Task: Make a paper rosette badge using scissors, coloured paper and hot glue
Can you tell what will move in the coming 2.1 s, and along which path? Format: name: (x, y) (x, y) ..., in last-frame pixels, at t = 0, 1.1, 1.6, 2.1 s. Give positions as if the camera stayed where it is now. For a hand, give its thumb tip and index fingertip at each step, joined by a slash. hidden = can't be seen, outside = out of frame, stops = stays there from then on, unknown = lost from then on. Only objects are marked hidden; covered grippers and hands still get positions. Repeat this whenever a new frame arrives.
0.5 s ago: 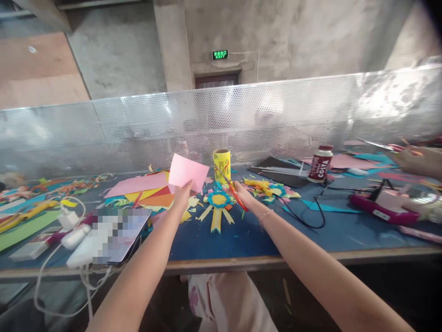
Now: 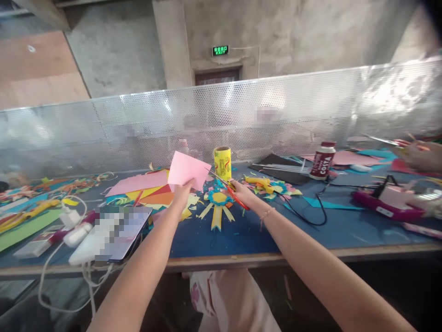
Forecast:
right hand: (221, 192)/(225, 189) (220, 193)/(230, 195) (220, 193)/(236, 196) (219, 192)/(231, 197)

